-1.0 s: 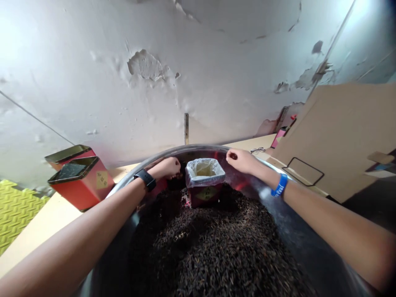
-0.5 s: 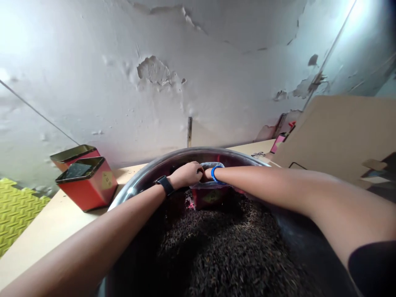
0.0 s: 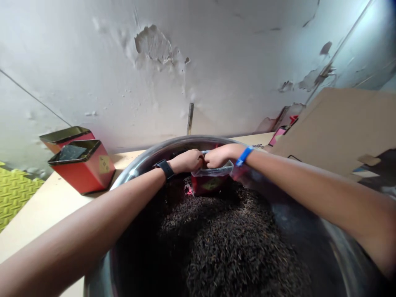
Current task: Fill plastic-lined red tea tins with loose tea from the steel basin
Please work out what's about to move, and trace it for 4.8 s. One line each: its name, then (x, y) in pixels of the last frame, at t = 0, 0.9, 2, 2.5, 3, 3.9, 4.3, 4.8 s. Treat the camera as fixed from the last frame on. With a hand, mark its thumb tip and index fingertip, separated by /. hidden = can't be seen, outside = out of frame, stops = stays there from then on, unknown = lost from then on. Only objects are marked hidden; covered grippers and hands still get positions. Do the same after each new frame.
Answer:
handful of dark loose tea leaves: hidden hidden (202, 273) (212, 221) (224, 173) (219, 165) (216, 165) (216, 166)
left hand: (202, 161)/(203, 164) (201, 160)/(205, 162) (201, 161)/(205, 161) (201, 161)/(206, 161) (210, 168)/(213, 164) (225, 165)/(221, 162) (222, 167)/(217, 162) (212, 164)/(214, 164)
right hand: (205, 169)/(206, 169) outside/(180, 236) (219, 288)/(191, 263) (217, 239)/(196, 221) (223, 185)/(211, 174) (221, 169)/(215, 158) stops

